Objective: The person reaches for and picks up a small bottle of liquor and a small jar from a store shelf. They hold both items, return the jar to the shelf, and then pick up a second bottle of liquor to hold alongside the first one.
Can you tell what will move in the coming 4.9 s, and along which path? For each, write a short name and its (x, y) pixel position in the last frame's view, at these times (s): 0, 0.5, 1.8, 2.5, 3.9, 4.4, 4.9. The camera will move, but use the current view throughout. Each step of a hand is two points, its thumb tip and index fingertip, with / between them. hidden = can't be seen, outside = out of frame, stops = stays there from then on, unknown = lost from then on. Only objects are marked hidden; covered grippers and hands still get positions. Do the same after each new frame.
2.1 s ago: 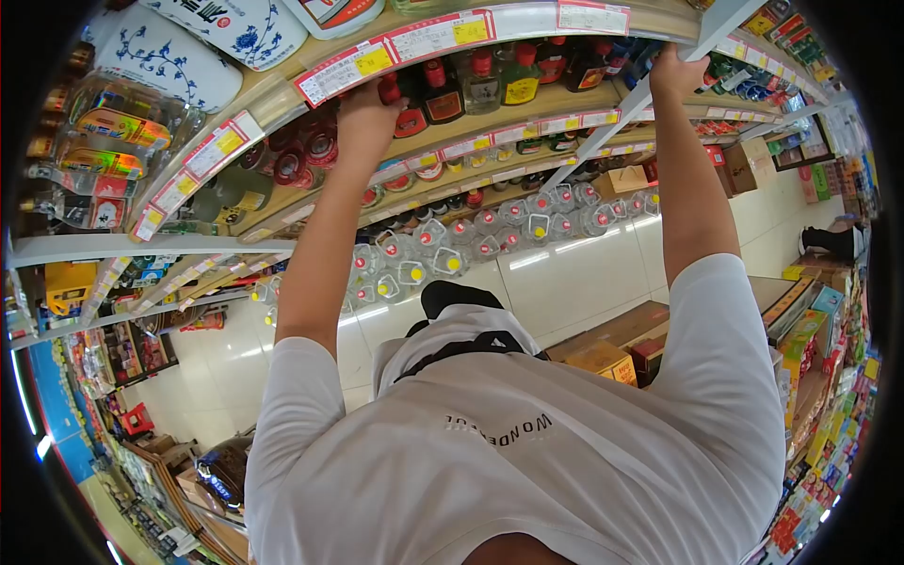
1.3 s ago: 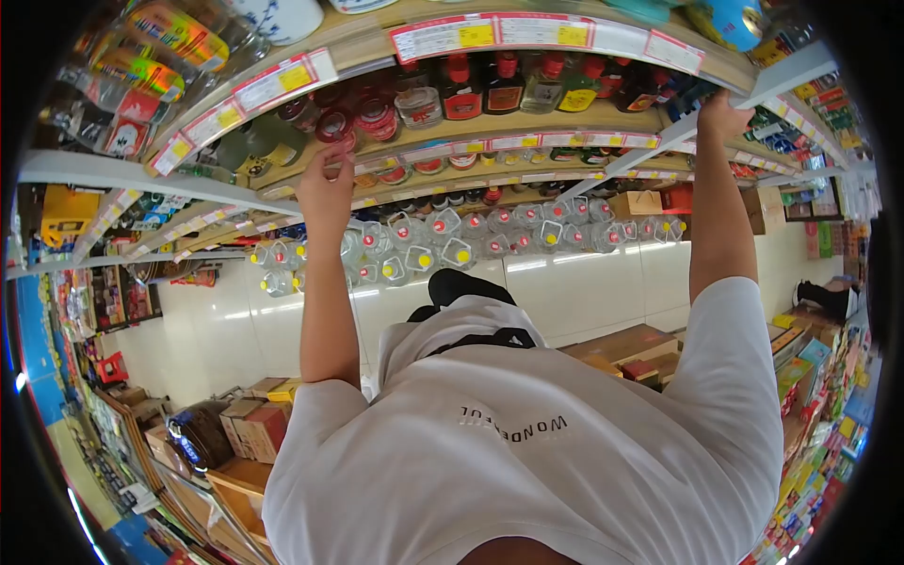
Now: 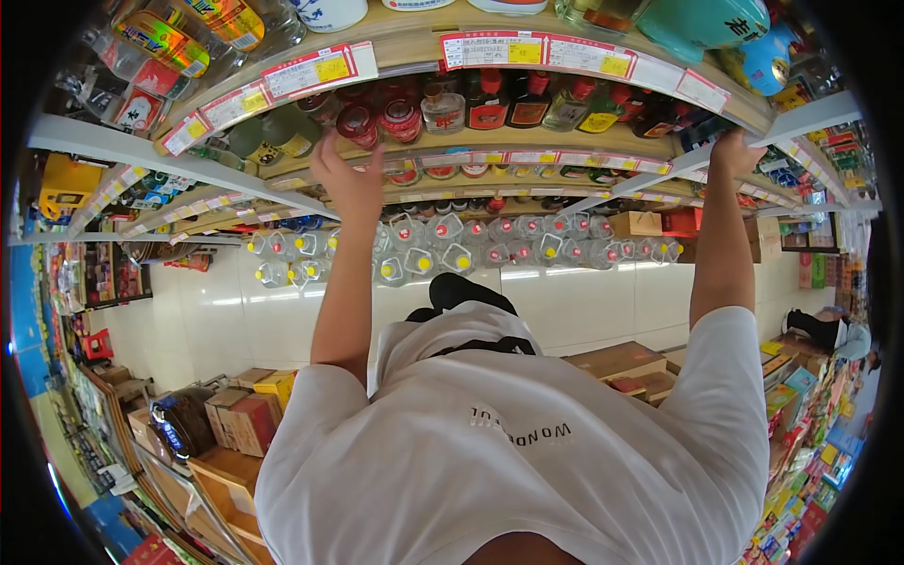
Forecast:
flat clear liquor bottle with gold cap: (442, 107) (442, 107) (445, 111) (450, 140) (511, 214) (599, 200) (625, 210)
left hand: (384, 150)/(338, 133) (414, 139)/(400, 115) (454, 115)/(429, 100) (464, 157)/(461, 134) (510, 162)/(513, 164) (636, 156)/(629, 161) (664, 180)/(656, 178)
right hand: (740, 113)/(756, 133) (738, 115)/(756, 135) (740, 117)/(751, 134) (742, 116)/(753, 135) (739, 117)/(752, 134) (732, 122)/(737, 124) (735, 125)/(739, 122)

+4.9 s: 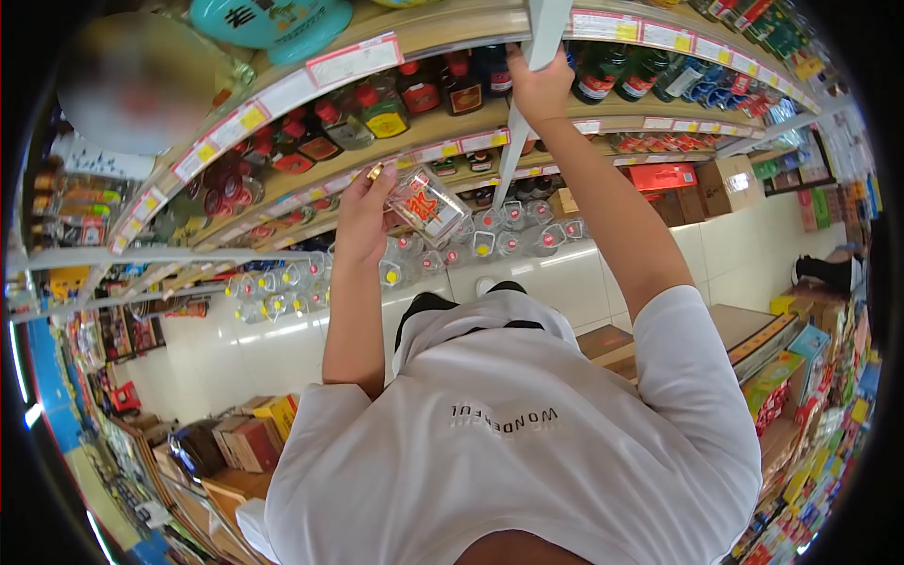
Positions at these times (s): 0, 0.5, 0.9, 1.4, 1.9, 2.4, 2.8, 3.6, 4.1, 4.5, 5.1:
flat clear liquor bottle with gold cap: (425, 203) (398, 238) (389, 262) (378, 276) (380, 271) (383, 262) (395, 256) (407, 202) (421, 108) (429, 105) (431, 100)
left hand: (387, 169)/(395, 167) (354, 210)/(364, 205) (340, 240)/(349, 238) (330, 257)/(339, 256) (337, 252)/(346, 249) (338, 243)/(347, 241) (348, 230)/(357, 232) (369, 173)/(376, 173) (420, 95)/(392, 91) (431, 93)/(408, 83) (430, 86)/(411, 76)
right hand: (507, 47)/(531, 40) (485, 110)/(516, 91) (450, 81)/(472, 65) (448, 76)/(469, 67) (449, 74)/(468, 64) (467, 129)/(481, 101) (511, 64)/(551, 47) (504, 56)/(533, 55) stops

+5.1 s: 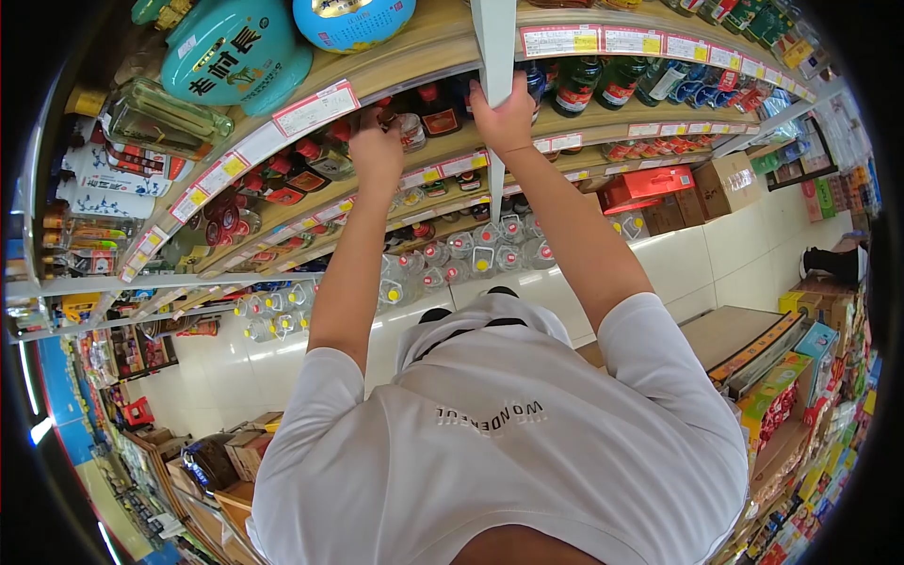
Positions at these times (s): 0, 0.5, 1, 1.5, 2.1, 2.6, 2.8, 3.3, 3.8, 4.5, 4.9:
left hand: (401, 118)/(382, 109) (392, 121)/(375, 113) (391, 121)/(375, 115) (372, 135)/(356, 125) (347, 133)/(337, 125) (359, 130)/(342, 120) (358, 129)/(343, 122) (357, 127)/(343, 123) (357, 130)/(342, 129) stops

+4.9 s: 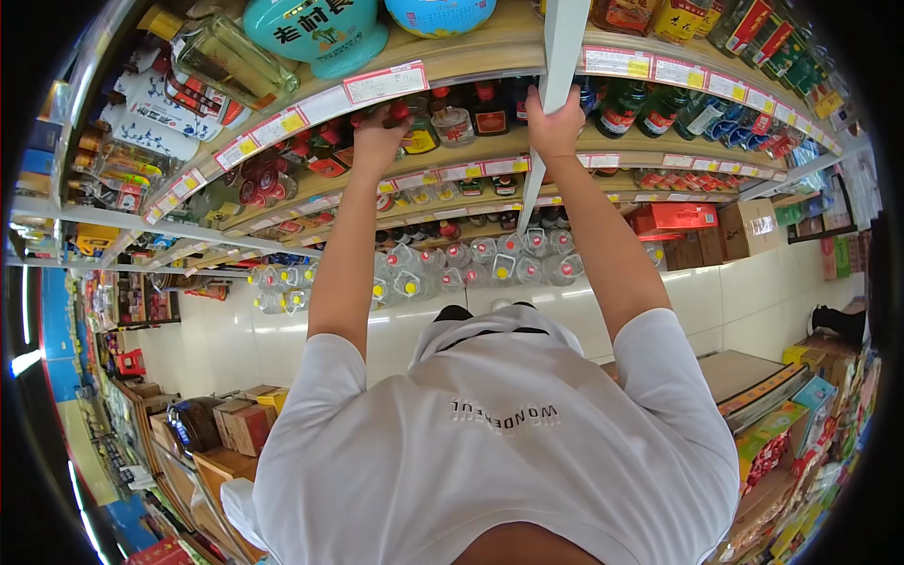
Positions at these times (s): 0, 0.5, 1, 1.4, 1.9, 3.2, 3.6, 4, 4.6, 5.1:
clear liquor bottle with red cap: (373, 137) (373, 137) (373, 137) (373, 137) (373, 137) (373, 137) (373, 137) (373, 137) (377, 141) (352, 161)
left hand: (411, 120)/(400, 109) (415, 118)/(404, 104) (403, 117)/(387, 99) (448, 119)/(426, 101) (450, 121)/(433, 109) (448, 123)/(433, 110) (449, 119)/(432, 106) (374, 129)/(342, 123) (379, 129)/(366, 130) (357, 143)/(343, 145)

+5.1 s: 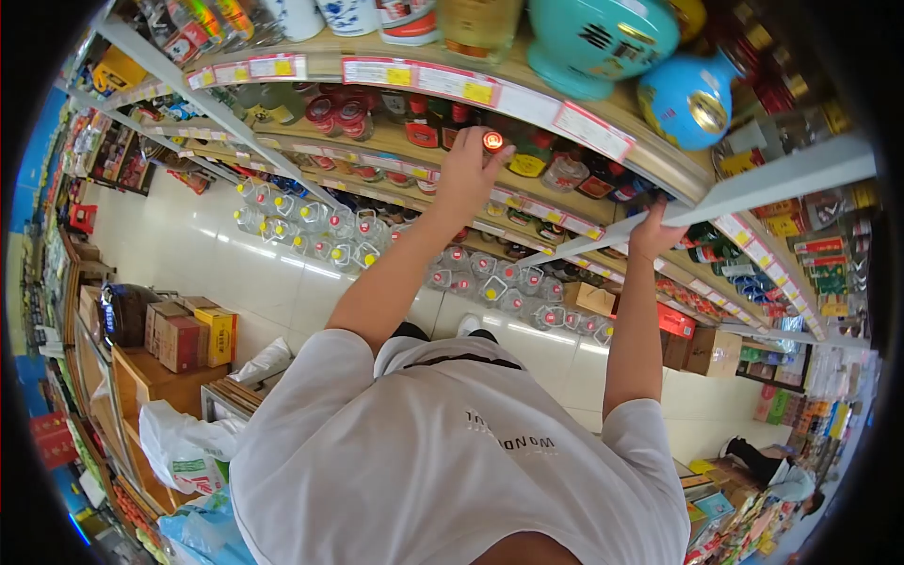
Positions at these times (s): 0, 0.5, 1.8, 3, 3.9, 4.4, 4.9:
clear liquor bottle with red cap: (483, 158) (364, 168) (389, 118) stops
left hand: (509, 150)/(490, 141) (361, 134)/(355, 137) (394, 103)/(382, 99) (475, 192)/(473, 165) (539, 166)/(526, 136) (566, 188)/(549, 158) (584, 184)/(571, 170)
right hand: (662, 196)/(682, 197) (665, 197)/(683, 207) (668, 201)/(688, 215) (666, 197)/(688, 212) (657, 197)/(672, 206) stops

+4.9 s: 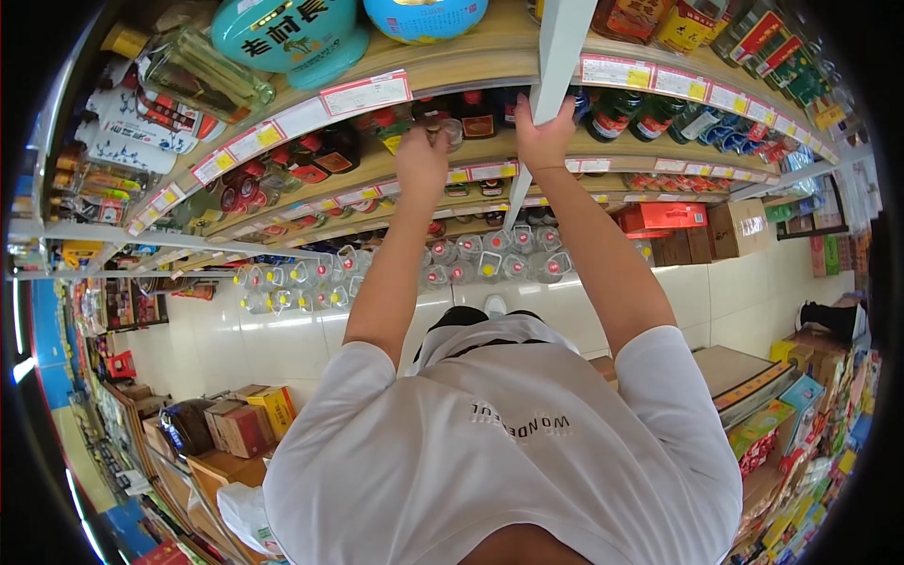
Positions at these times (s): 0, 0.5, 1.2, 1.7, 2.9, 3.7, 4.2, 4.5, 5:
flat clear liquor bottle with gold cap: (442, 130) (429, 166) (362, 147) (366, 145) hidden (369, 146) stops
left hand: (446, 132)/(428, 128) (412, 151)/(398, 147) (356, 136)/(343, 130) (359, 134)/(348, 128) (402, 116)/(379, 110) (355, 132)/(345, 136) (355, 128)/(347, 129) (356, 129)/(348, 130) (365, 119)/(350, 122)

